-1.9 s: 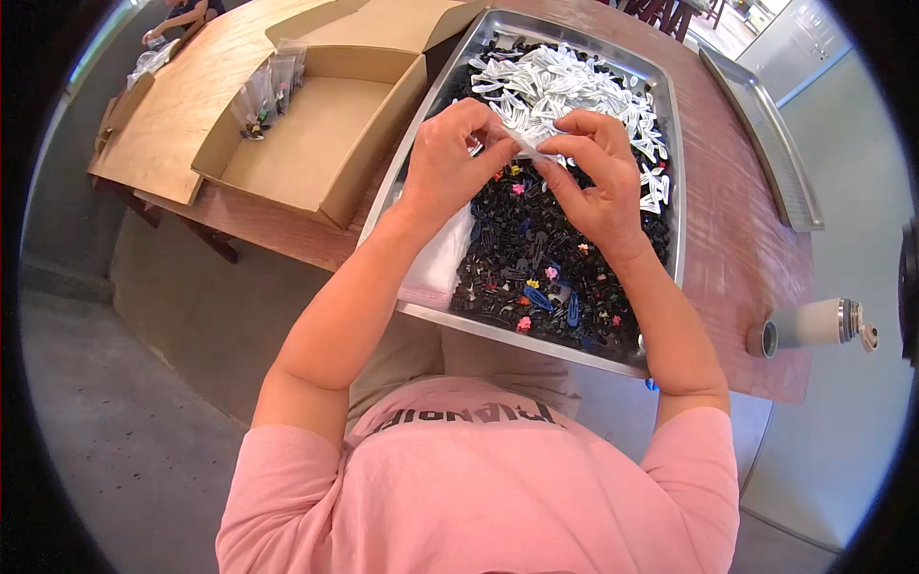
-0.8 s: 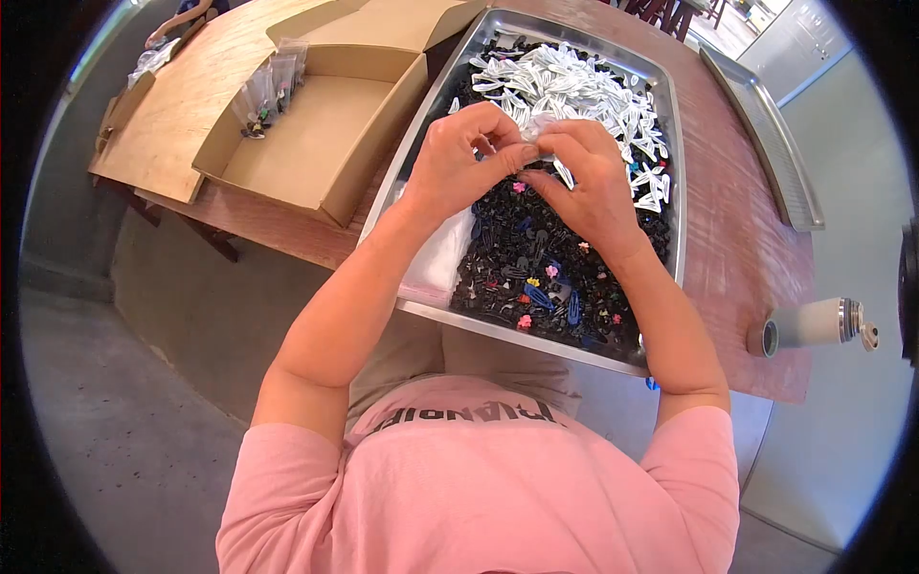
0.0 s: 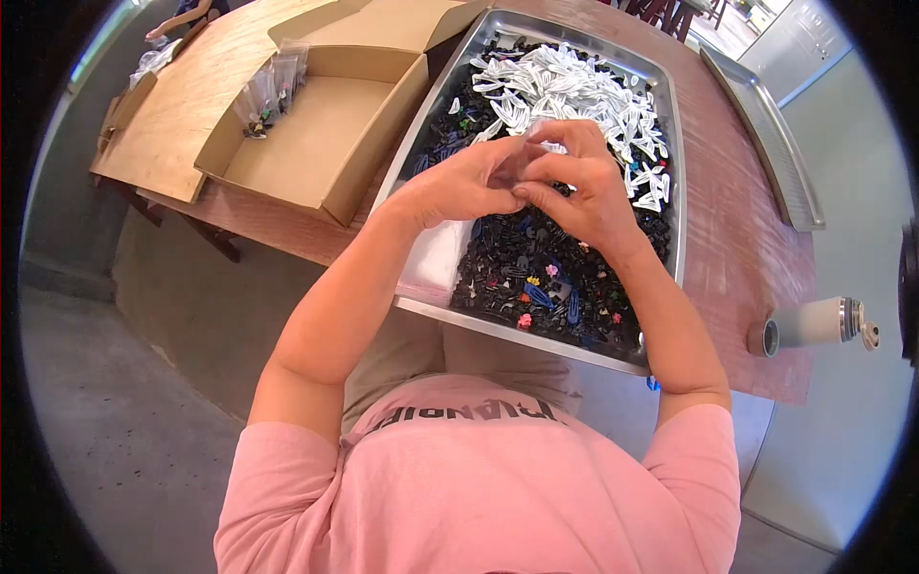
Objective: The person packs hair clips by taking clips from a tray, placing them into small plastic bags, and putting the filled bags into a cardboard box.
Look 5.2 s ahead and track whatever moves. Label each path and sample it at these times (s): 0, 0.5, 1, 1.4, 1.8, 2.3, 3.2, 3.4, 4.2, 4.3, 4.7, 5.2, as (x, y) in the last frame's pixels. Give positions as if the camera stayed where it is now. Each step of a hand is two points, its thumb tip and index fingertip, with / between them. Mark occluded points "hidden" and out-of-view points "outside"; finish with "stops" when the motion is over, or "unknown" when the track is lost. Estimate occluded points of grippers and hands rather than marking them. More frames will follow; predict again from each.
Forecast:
white snap hair clip: hidden hidden hidden hidden hidden hidden hidden hidden (543, 161) (550, 153) (566, 138) (553, 132)
left hand: (524, 202)/(546, 168) (531, 222)/(551, 193) (532, 207)/(554, 170) (523, 185)/(537, 154) (521, 179)/(527, 152) (531, 207)/(543, 173) (530, 197)/(527, 162) (530, 198)/(534, 158) stops
right hand: (525, 191)/(532, 172) (519, 213)/(521, 195) (537, 175)/(541, 163) (544, 164)/(545, 141) (528, 176)/(533, 149) (524, 192)/(516, 168) (514, 209)/(522, 169) (574, 150)/(580, 135) (546, 174)/(554, 166) (558, 148)/(566, 145) (583, 136)/(590, 128) (562, 142)/(566, 124)

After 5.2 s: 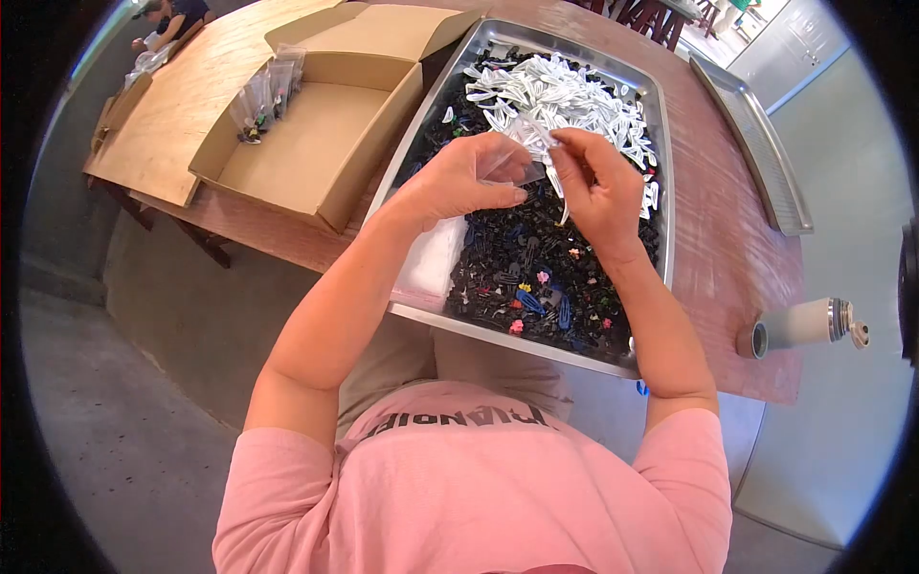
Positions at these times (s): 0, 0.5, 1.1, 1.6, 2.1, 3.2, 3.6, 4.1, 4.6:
small clear plastic bag: (517, 152) (513, 145) (509, 142) (515, 160) (511, 137) (505, 136) (516, 162) (504, 144) (508, 149)
white snap hair clip: hidden (544, 176) (580, 135) (526, 160) hidden hidden hidden hidden hidden
pink flower hair clip: (512, 195) (512, 195) (512, 195) (512, 195) (512, 195) (563, 141) (516, 177) hidden hidden
left hand: (526, 200)/(526, 162) (524, 194)/(525, 159) (519, 186)/(519, 157) (524, 211)/(533, 173) (521, 180)/(522, 148) (511, 178)/(508, 146) (520, 203)/(527, 171) (511, 168)/(509, 141) (519, 188)/(522, 156)
right hand: (555, 151)/(559, 134) (544, 188)/(558, 181) (584, 144)/(586, 126) (541, 162)/(544, 141) (562, 151)/(561, 137) (562, 147)/(572, 137) (540, 159)/(544, 145) (536, 168)/(539, 160) (532, 167)/(537, 149)

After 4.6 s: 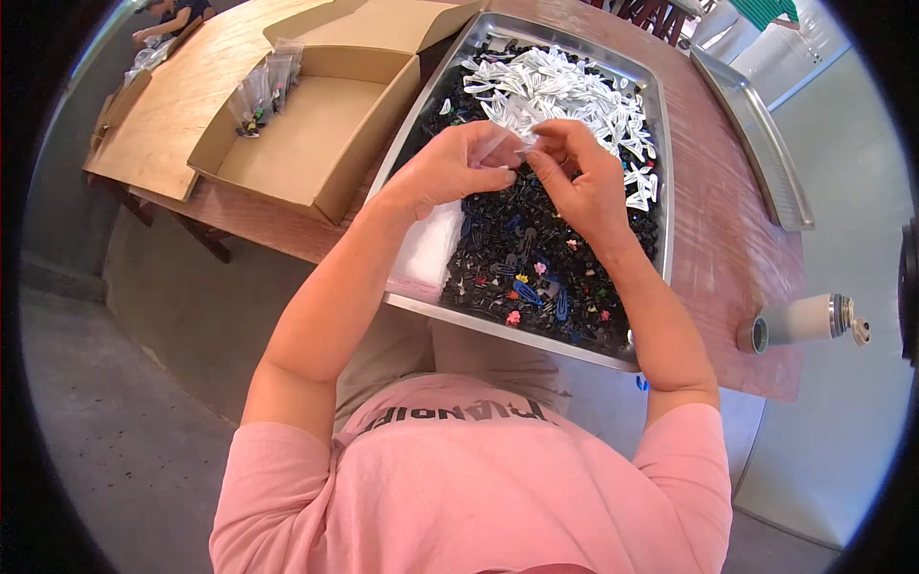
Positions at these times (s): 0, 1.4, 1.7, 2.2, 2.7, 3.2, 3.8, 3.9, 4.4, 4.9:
small clear plastic bag: (504, 139) (483, 111) (485, 115) (511, 147) (513, 148) (487, 109) stops
black hair clip: hidden (515, 169) (538, 140) (535, 140) hidden hidden hidden hidden hidden hidden
left hand: (516, 178)/(519, 147) (504, 148)/(500, 125) (504, 152)/(500, 126) (515, 184)/(523, 151) (517, 192)/(524, 162) (504, 147)/(506, 124) (503, 145)/(503, 121) (502, 144)/(503, 123) stops
right hand: (528, 157)/(533, 139) (522, 179)/(517, 163) (542, 152)/(540, 137) (540, 151)/(544, 132) (544, 148)/(546, 123) (536, 163)/(539, 155) (552, 176)/(546, 151) (548, 181)/(543, 160) (533, 236)/(523, 215) (540, 249)/(535, 232)

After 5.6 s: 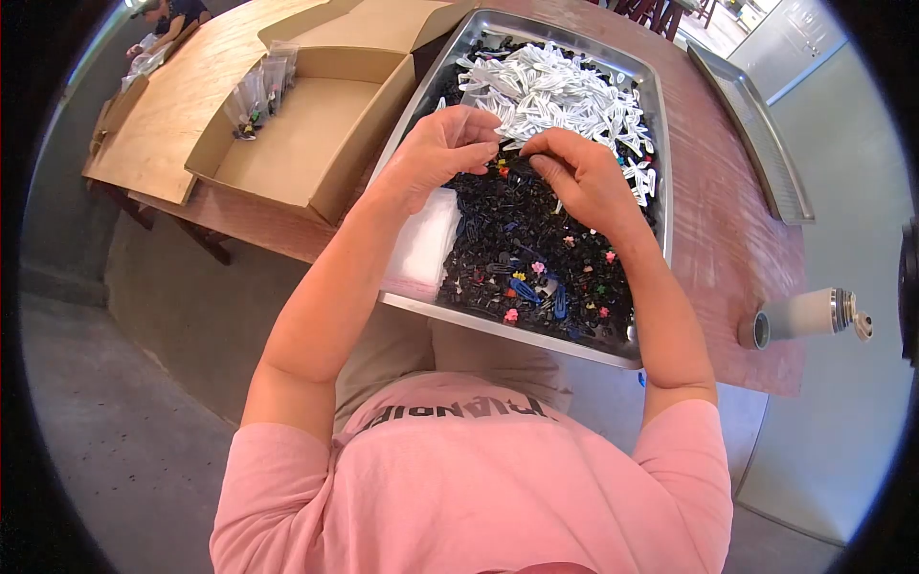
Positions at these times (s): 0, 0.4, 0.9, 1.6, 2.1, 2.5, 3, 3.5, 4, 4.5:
small clear plastic bag: (481, 108) (499, 131) (510, 149) (481, 97) (481, 99) (479, 106) (503, 143) (488, 119) (460, 106) (459, 108)
black hair clip: (521, 154) (536, 129) (516, 157) hidden hidden hidden hidden hidden hidden hidden
blue snap hair clip: hidden hidden hidden (508, 222) (509, 208) (506, 185) (536, 125) (507, 142) (483, 114) (456, 113)
left hand: (498, 147)/(497, 124) (503, 168)/(506, 144) (508, 189)/(517, 165) (498, 140)/(500, 116) (499, 143)/(502, 121) (497, 148)/(497, 123) (503, 176)/(510, 152) (497, 140)/(513, 134) (467, 112)/(501, 106) (477, 123)/(499, 108)
right hand: (534, 166)/(529, 155) (549, 140)/(552, 129) (532, 150)/(531, 135) (519, 227)/(517, 212) (521, 208)/(521, 200) (528, 176)/(530, 168) (564, 130)/(567, 124) (552, 136)/(555, 118) (547, 147)/(549, 129) (526, 184)/(525, 170)

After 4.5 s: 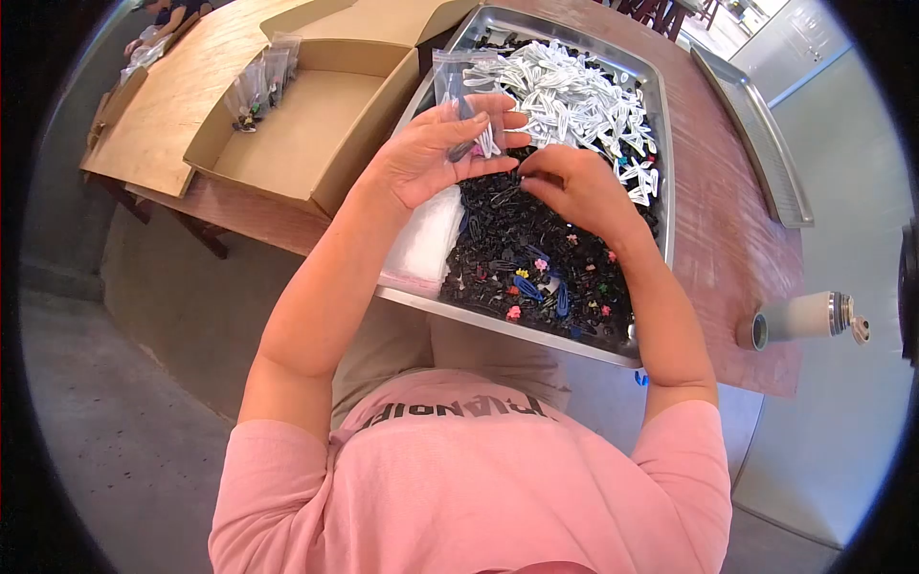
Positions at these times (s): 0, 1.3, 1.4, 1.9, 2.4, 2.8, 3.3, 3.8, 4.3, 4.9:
small clear plastic bag: (467, 103) (481, 102) (483, 101) (492, 113) (514, 144) (516, 145) (491, 112) (518, 119) (513, 124) (518, 129)
blue snap hair clip: (464, 108) (466, 118) (467, 119) (478, 129) (486, 127) (493, 124) (504, 122) (534, 134) (513, 142) (501, 145)
black hair clip: hidden hidden (527, 175) (522, 145) (543, 134) (530, 146) hidden hidden hidden hidden
left hand: (485, 118)/(506, 104) (496, 131)/(503, 114) (497, 135)/(504, 117) (499, 149)/(510, 123) (510, 180)/(531, 152) (509, 183)/(531, 156) (491, 99)/(523, 108) (496, 106)/(537, 121) (519, 156)/(535, 134) (516, 167)/(520, 151)
right hand: (531, 181)/(530, 167) (537, 196)/(536, 177) (534, 189)/(533, 171) (536, 158)/(538, 142) (545, 144)/(546, 125) (536, 154)/(536, 133) (553, 135)/(560, 114) (540, 148)/(542, 148) (546, 142)/(547, 143) (529, 160)/(534, 153)

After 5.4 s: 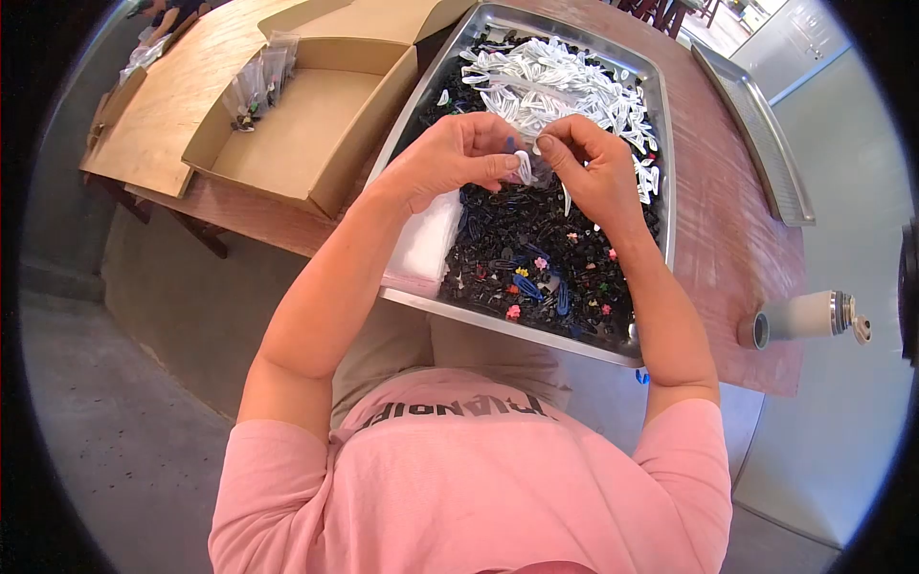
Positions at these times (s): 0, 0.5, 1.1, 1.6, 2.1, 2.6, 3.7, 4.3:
small clear plastic bag: (528, 131) (530, 128) (522, 130) (507, 100) (246, 86) (243, 102) (242, 107) (235, 111)
blue snap hair clip: (511, 146) (511, 143) (517, 136) (481, 100) hidden hidden hidden hidden
left hand: (522, 162)/(524, 149) (519, 154)/(519, 144) (519, 156)/(516, 143) (489, 118)/(492, 99) (240, 103)/(238, 94) (230, 129)/(231, 119) (247, 111)/(224, 110) (234, 118)/(211, 126)
right hand: (539, 143)/(544, 142) (532, 152)/(540, 145) (529, 154)/(531, 142) (552, 135)/(552, 118) (548, 139)/(550, 122) (539, 143)/(540, 133) (540, 146)/(541, 139) (544, 142)/(547, 136)

